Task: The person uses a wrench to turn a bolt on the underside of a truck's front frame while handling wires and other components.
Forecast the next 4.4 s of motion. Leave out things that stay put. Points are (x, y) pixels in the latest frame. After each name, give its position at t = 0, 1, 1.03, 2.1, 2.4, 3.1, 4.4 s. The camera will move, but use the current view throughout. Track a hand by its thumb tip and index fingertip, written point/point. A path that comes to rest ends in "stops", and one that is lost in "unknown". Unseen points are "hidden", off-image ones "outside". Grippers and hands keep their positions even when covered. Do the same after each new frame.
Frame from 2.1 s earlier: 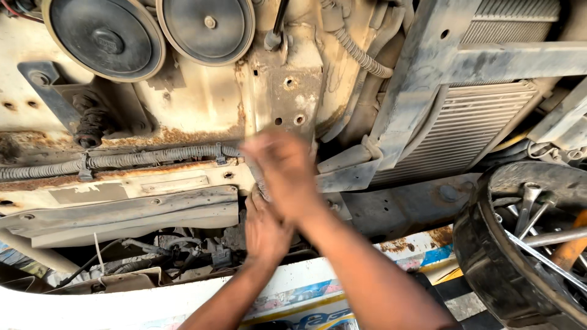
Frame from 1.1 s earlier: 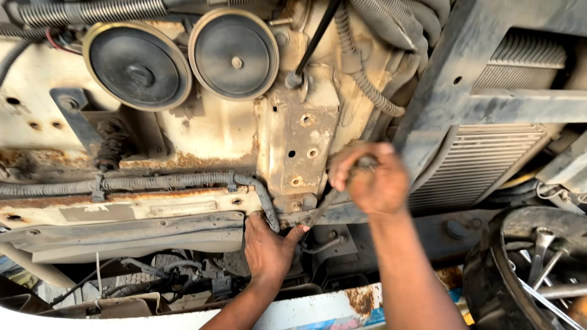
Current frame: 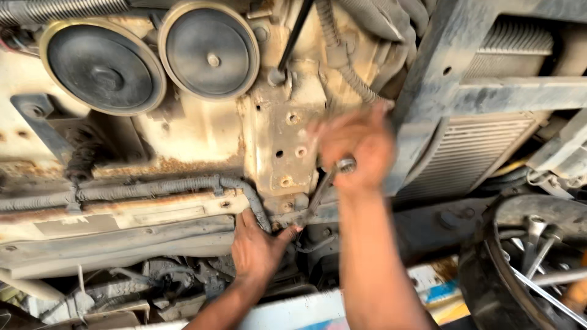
long silver offset ring wrench: (324, 190) (310, 192) (308, 192) (269, 207) (260, 215) (233, 236) (301, 199)
left hand: (297, 230)/(255, 219) (298, 227)/(256, 215) (297, 227)/(255, 216) (297, 227)/(257, 213) (294, 239)/(277, 232) (298, 227)/(238, 211) (295, 229)/(256, 219)
right hand: (399, 113)/(358, 137) (419, 67)/(355, 83) (382, 80)/(325, 102) (166, 155)/(205, 176) (119, 204)/(127, 207) (155, 265)/(166, 254) (394, 117)/(350, 124)

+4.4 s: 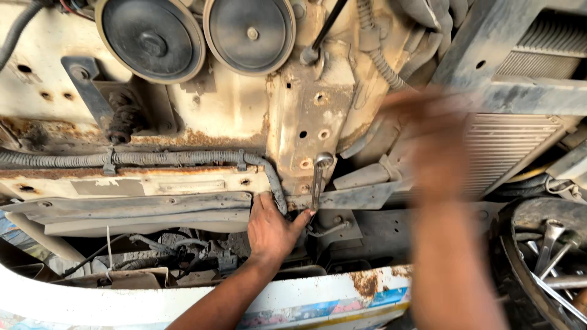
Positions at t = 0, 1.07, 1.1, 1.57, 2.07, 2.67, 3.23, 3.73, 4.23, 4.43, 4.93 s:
long silver offset ring wrench: (317, 185) (271, 204) (272, 202) (249, 211) (315, 184) (323, 183) (311, 170) (275, 182) (275, 204) (261, 200) (247, 210)
left hand: (310, 213)/(272, 201) (304, 218)/(271, 199) (305, 217)/(269, 201) (313, 221)/(284, 229) (308, 214)/(270, 199) (311, 213)/(272, 203) (313, 210)/(272, 197) (312, 211)/(278, 193) (313, 219)/(280, 202) (308, 224)/(280, 205) (308, 214)/(258, 195)
right hand: (424, 100)/(377, 108) (190, 155)/(193, 171) (205, 141)/(203, 156) (152, 217)/(175, 219) (323, 139)/(318, 148) (347, 128)/(331, 146) (309, 98)/(279, 131) (253, 122)/(245, 155) (155, 211)/(180, 216) (186, 171)/(203, 186) (148, 210)/(172, 213)

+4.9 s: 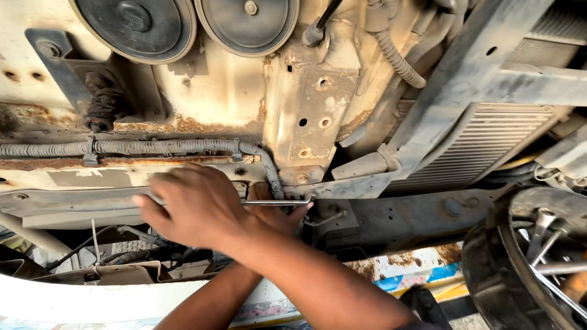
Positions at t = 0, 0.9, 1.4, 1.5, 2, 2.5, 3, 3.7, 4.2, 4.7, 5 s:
long silver offset ring wrench: (249, 202) (326, 173) (296, 181) (299, 173) (266, 192) (259, 200) (251, 210) (267, 209) (274, 212) (273, 218) (282, 224)
left hand: (310, 205)/(258, 185) (312, 206)/(274, 195) (312, 206)/(269, 182) (310, 207)/(267, 186) (301, 206)/(273, 191) (308, 212)/(275, 186) (305, 231)/(270, 199) (264, 219)/(247, 220) (255, 216)/(251, 223) (253, 226)/(247, 230) (276, 231)/(273, 229)
right hand: (147, 204)/(172, 206) (344, 124)/(327, 149) (267, 115)/(249, 158) (288, 102)/(264, 132) (156, 160)/(170, 172) (117, 211)/(170, 212) (155, 210)/(171, 217) (322, 191)/(315, 211) (322, 192)/(315, 211) (320, 194)/(313, 211) (315, 194)/(312, 209)

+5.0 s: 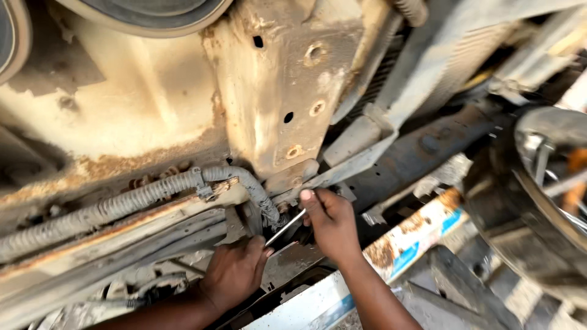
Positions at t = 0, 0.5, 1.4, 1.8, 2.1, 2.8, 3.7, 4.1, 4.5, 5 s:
long silver offset ring wrench: (273, 239) (267, 236) (273, 224) (268, 235) (274, 236) (266, 239) (269, 239) (274, 233) (278, 245) (267, 239)
left hand: (268, 250)/(262, 246) (260, 258)/(249, 251) (241, 258)/(239, 249) (263, 258)/(246, 260) (274, 252)/(261, 246) (264, 260)/(255, 249) (259, 259)/(250, 255) (269, 249)/(260, 248) (278, 258)/(268, 255) (242, 268)/(241, 262)
right hand: (304, 192)/(304, 209) (318, 188)/(313, 206) (322, 183)/(314, 205) (322, 187)/(315, 205) (322, 188)/(319, 207) (319, 187)/(315, 205) (316, 188)/(312, 209) (312, 186)/(317, 205) (320, 193)/(320, 211) (314, 192)/(310, 209)

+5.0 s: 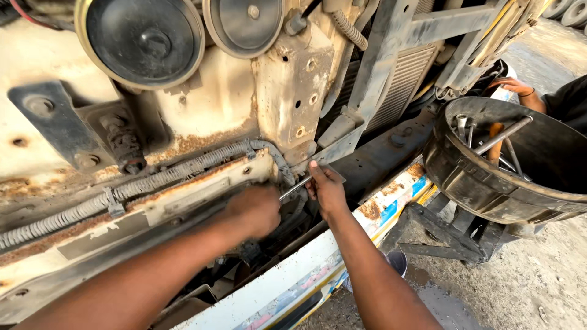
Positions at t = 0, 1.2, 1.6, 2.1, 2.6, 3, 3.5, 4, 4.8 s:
long silver offset ring wrench: (283, 195) (282, 197) (286, 198) (293, 204) (306, 172) (304, 171) hidden hidden (345, 143)
left hand: (269, 211)/(267, 211) (274, 207)/(272, 206) (285, 208)/(278, 209) (292, 214)/(283, 218) (280, 177)/(278, 179) (293, 167)/(286, 178) (338, 148)/(320, 163) (399, 82)/(377, 97) (387, 84)/(390, 83)
right hand: (314, 162)/(311, 176) (315, 160)/(311, 171) (316, 161)/(315, 174) (317, 162)/(316, 175) (329, 155)/(317, 167) (327, 155)/(317, 168) (326, 159)/(318, 165) (327, 163)/(323, 171) (332, 165)/(322, 172)

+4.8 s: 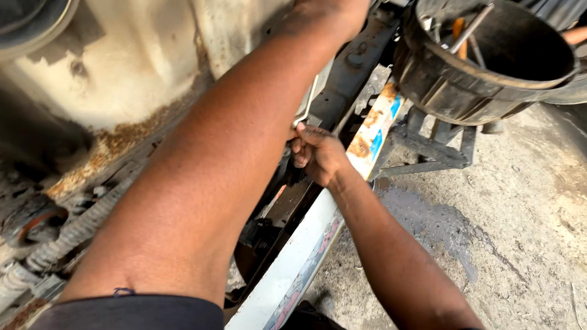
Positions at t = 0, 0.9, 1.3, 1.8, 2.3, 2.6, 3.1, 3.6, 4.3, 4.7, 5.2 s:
long silver offset ring wrench: (310, 93) (327, 82) (325, 78) (321, 72) (283, 131) (293, 121) (306, 106) (319, 93) (329, 88) (328, 84) (330, 94)
left hand: (346, 2)/(347, 1) outside/(401, 18) (403, 1)/(386, 17) (366, 53)/(332, 81) (285, 145)/(273, 181) (306, 90)/(287, 135) outside/(367, 14) outside/(385, 29) (404, 21)/(384, 37) (408, 13)/(390, 33) (410, 10)/(388, 30)
right hand: (301, 124)/(292, 136) (294, 129)/(294, 138) (294, 137)/(291, 139) (289, 138)/(286, 138) (289, 134)/(286, 132) (289, 130)/(286, 132) (289, 141)/(287, 145) (290, 134)/(292, 145) (290, 136)/(289, 142) (292, 133)/(292, 144) (295, 137)/(299, 130)

